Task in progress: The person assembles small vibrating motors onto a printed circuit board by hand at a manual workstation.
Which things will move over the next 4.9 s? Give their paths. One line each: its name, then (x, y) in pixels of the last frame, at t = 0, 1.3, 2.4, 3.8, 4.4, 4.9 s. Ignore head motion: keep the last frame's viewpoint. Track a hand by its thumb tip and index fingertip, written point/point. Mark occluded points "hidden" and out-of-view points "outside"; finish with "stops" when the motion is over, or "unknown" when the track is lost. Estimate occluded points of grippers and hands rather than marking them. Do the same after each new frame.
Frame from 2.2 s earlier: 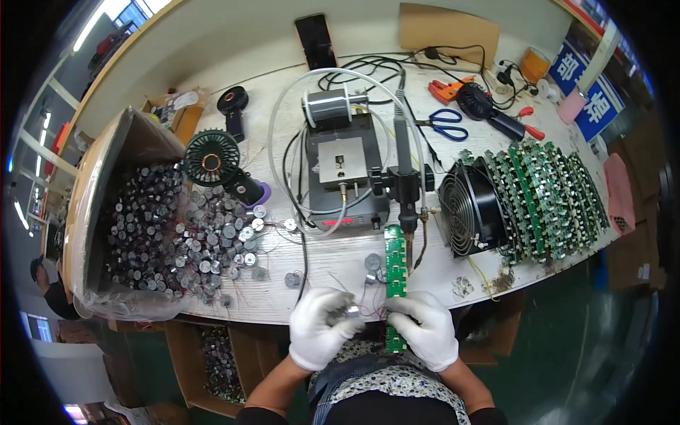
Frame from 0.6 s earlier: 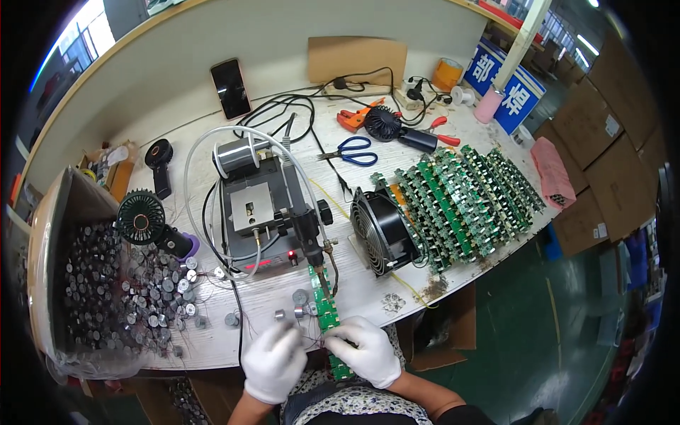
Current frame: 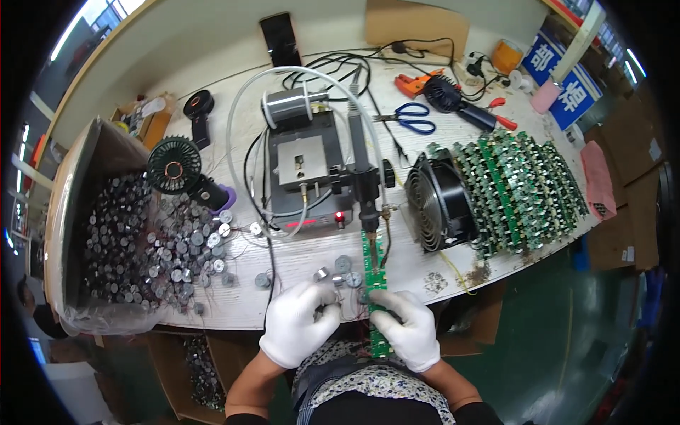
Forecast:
long green circuit board strip: (376, 292) (371, 291) (376, 280) (381, 268) (378, 272) (378, 274)
left hand: (332, 304)/(331, 302) (352, 307)/(346, 300) (358, 289)/(354, 287) (364, 277)/(357, 281) stops
right hand: (375, 317)/(375, 298) (370, 322)/(367, 302) (371, 310)/(390, 274) (374, 297)/(392, 265) stops

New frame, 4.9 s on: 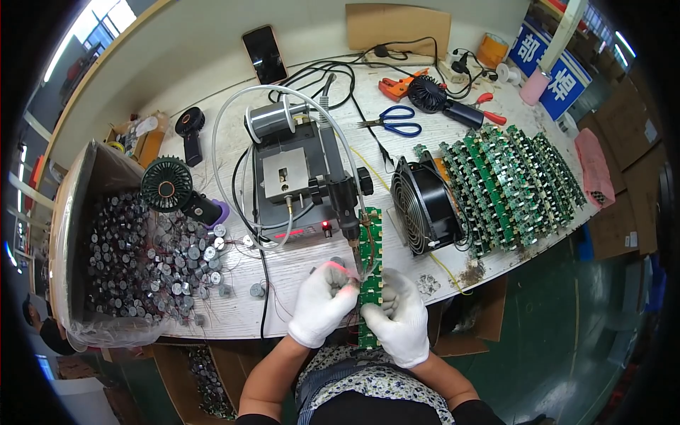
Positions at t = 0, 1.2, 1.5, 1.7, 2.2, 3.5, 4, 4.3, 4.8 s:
long green circuit board strip: (371, 278) (369, 284) (366, 287) stops
right hand: (366, 306)/(383, 272) (365, 309)/(378, 275) (371, 306)/(379, 275) (386, 288)/(390, 272) (376, 273)/(378, 265) stops

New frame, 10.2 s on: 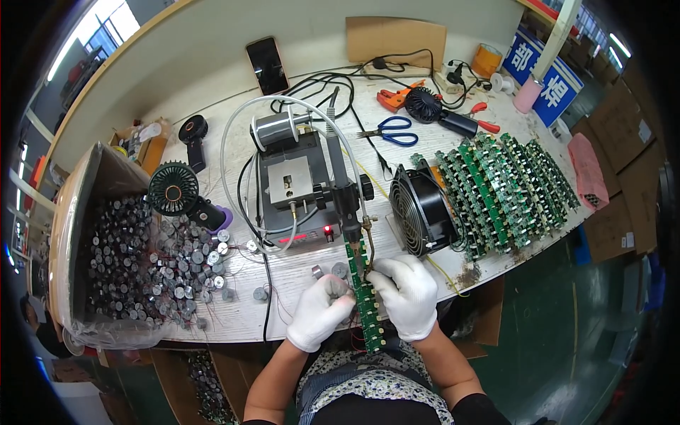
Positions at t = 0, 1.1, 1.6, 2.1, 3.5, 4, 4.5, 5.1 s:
right hand: (376, 275)/(381, 267) (384, 297)/(385, 285) (384, 282)/(385, 268) (379, 286)/(378, 270) (384, 295)/(386, 280) unknown

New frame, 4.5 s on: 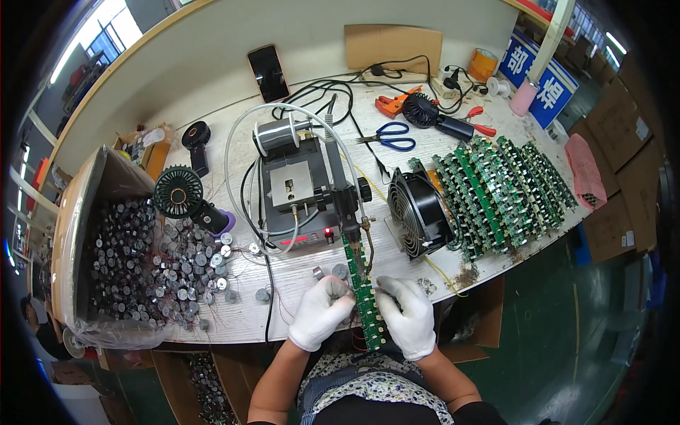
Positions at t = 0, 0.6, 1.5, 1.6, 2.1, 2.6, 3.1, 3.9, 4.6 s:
right hand: (383, 295)/(384, 282) (378, 304)/(383, 281) (366, 316)/(373, 280) stops

